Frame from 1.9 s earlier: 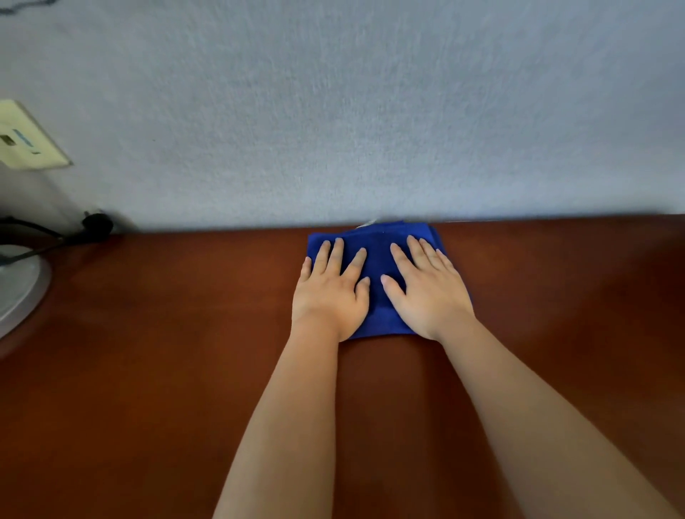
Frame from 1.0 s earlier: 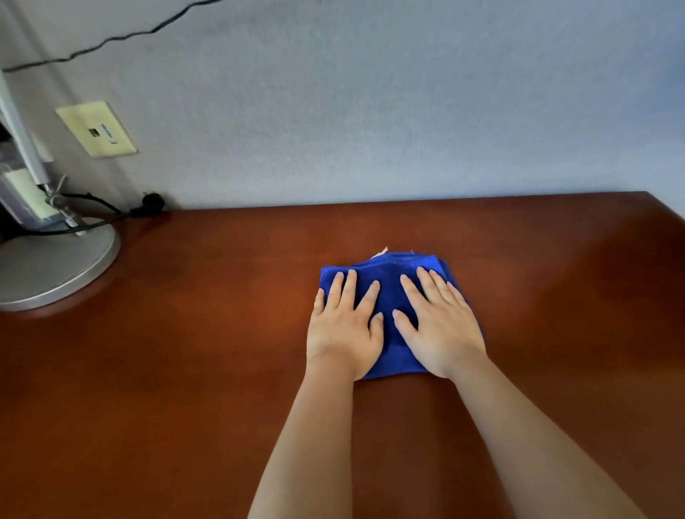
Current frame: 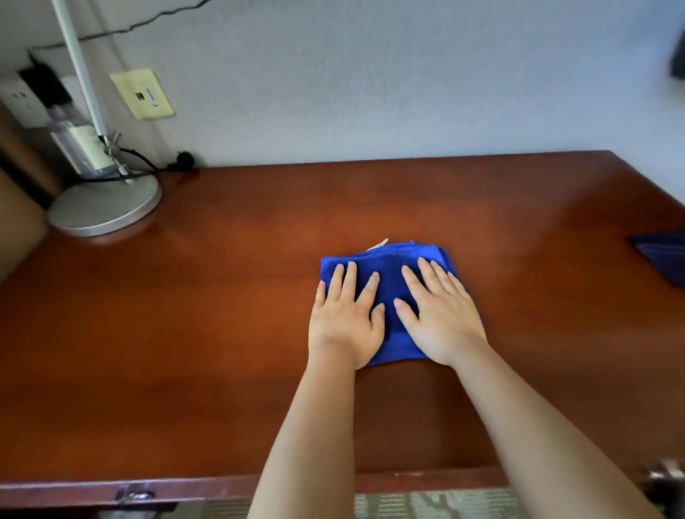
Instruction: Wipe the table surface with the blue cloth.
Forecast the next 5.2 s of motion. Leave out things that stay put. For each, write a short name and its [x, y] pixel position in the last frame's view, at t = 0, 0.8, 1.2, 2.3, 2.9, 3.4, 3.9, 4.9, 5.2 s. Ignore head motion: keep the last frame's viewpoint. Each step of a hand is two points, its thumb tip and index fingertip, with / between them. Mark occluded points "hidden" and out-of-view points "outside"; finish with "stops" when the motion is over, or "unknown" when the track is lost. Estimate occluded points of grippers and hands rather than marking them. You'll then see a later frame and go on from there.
blue cloth: [389, 302] [387, 249] [384, 301] [378, 299] [423, 390] [439, 309] [440, 274] [511, 317] [493, 266]
left hand: [380, 297]/[373, 263] [378, 243]/[374, 218] [375, 298]/[368, 265] [367, 295]/[363, 262] [419, 398]/[403, 336] [429, 302]/[423, 267] [431, 269]/[421, 239] [499, 311]/[486, 275] [485, 260]/[472, 232]
right hand: [398, 293]/[406, 256] [394, 241]/[401, 213] [392, 293]/[401, 257] [386, 292]/[396, 256] [444, 382]/[442, 331] [454, 299]/[456, 266] [453, 265]/[454, 236] [533, 310]/[521, 273] [506, 258]/[503, 228]

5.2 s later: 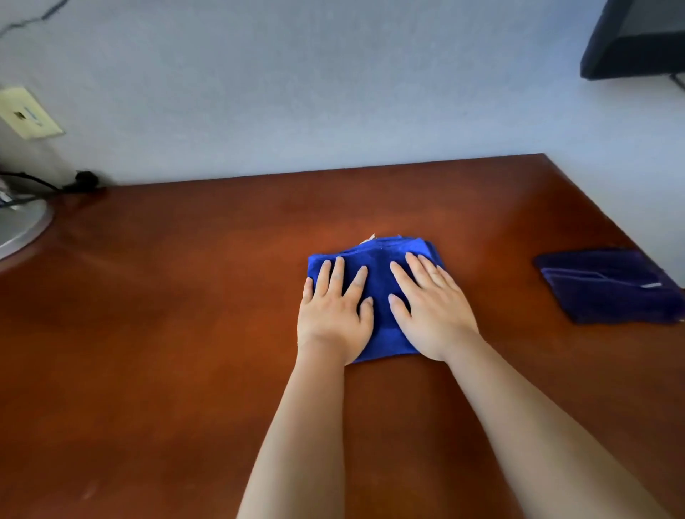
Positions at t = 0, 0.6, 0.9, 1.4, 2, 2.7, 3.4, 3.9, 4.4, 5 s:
blue cloth: [379, 297] [394, 358] [407, 402] [399, 346] [375, 250] [365, 196] [365, 191] [389, 237] [390, 206] [392, 187]
left hand: [367, 292]/[360, 259] [381, 356]/[372, 311] [392, 400]/[383, 347] [385, 339]/[378, 296] [366, 245]/[358, 218] [356, 189]/[352, 170] [356, 184]/[352, 166] [379, 232]/[371, 208] [381, 200]/[375, 180] [384, 180]/[379, 161]
right hand: [390, 290]/[394, 254] [409, 353]/[415, 306] [424, 398]/[429, 342] [414, 342]/[414, 293] [384, 241]/[386, 211] [372, 186]/[376, 166] [373, 183]/[378, 163] [398, 231]/[400, 204] [397, 200]/[401, 175] [400, 178]/[405, 159]

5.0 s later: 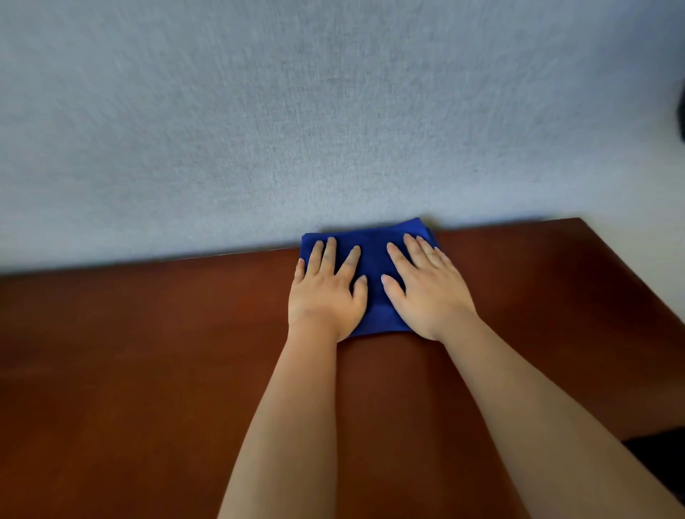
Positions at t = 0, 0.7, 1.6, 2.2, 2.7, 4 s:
blue cloth: [372, 279] [402, 336] [415, 321] [433, 325] [432, 265] [463, 259]
left hand: [361, 272]/[354, 238] [388, 330]/[379, 286] [403, 318]/[392, 277] [421, 316]/[409, 274] [421, 256]/[410, 223] [453, 249]/[438, 217]
right hand: [384, 270]/[391, 235] [415, 331]/[419, 283] [429, 317]/[435, 272] [447, 319]/[453, 273] [446, 258]/[455, 224] [477, 252]/[482, 219]

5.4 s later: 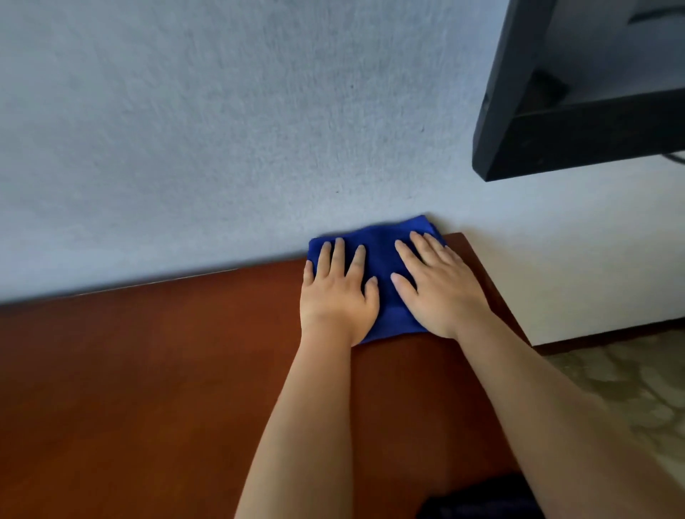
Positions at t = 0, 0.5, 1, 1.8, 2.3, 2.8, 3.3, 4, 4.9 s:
blue cloth: [382, 281] [413, 291] [455, 364] [424, 265] [403, 341] [394, 290] [382, 294] [320, 414] [284, 481]
left hand: [370, 274]/[357, 237] [401, 289]/[387, 250] [444, 360]/[422, 310] [416, 259]/[405, 226] [391, 340]/[377, 293] [382, 283]/[377, 246] [368, 290]/[362, 253] [301, 417]/[296, 358] [261, 492]/[257, 417]
right hand: [394, 270]/[400, 232] [427, 286]/[436, 246] [472, 359]/[478, 304] [440, 257]/[451, 221] [417, 335]/[431, 285] [407, 283]/[423, 243] [394, 287]/[410, 249] [333, 411]/[348, 346] [297, 484]/[322, 405]

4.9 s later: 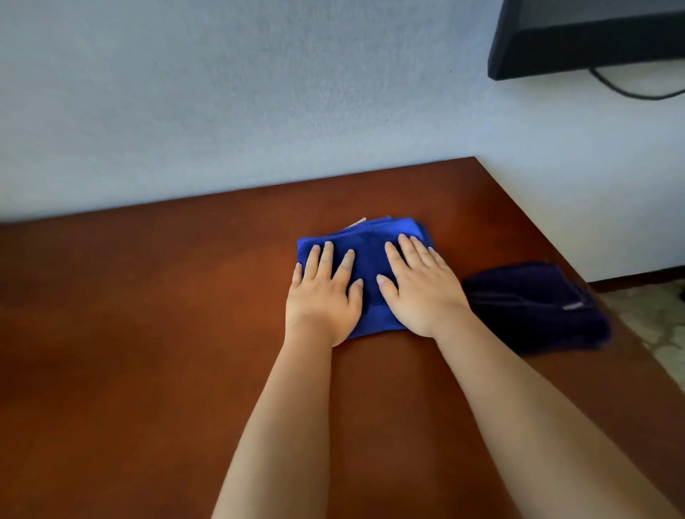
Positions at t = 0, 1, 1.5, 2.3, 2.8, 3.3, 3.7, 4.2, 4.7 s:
blue cloth: [368, 276] [364, 267] [377, 383] [375, 366] [373, 353] [468, 501] [457, 441] [458, 421] [561, 517]
left hand: [357, 276]/[348, 243] [353, 264]/[345, 235] [362, 388]/[347, 336] [360, 365]/[345, 318] [359, 355]/[342, 311] [449, 508]/[418, 433] [439, 443]/[414, 381] [441, 423]/[419, 365] outside/[504, 445]
right hand: [379, 270]/[390, 235] [373, 262]/[384, 227] [393, 379]/[402, 321] [388, 360]/[392, 305] [387, 348]/[392, 297] [494, 504]/[485, 415] [481, 444]/[476, 370] [478, 425]/[478, 356] outside/[569, 428]

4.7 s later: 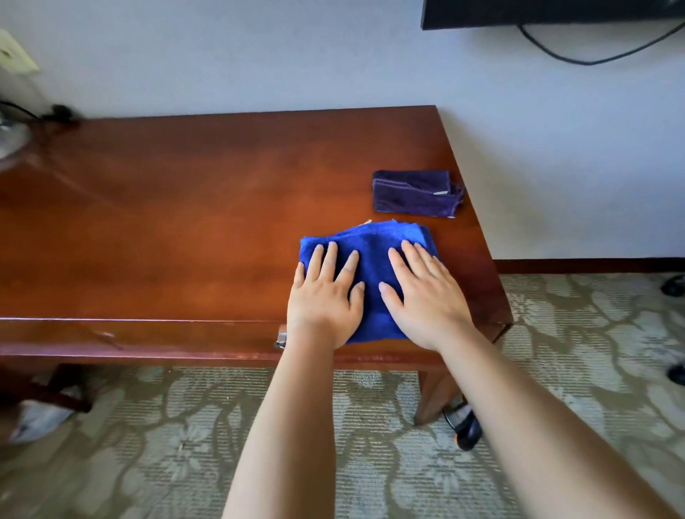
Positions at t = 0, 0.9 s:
blue cloth: [371, 280] [413, 275]
left hand: [358, 277]/[352, 244] [400, 271]/[393, 237]
right hand: [382, 279]/[393, 241] [424, 274]/[438, 238]

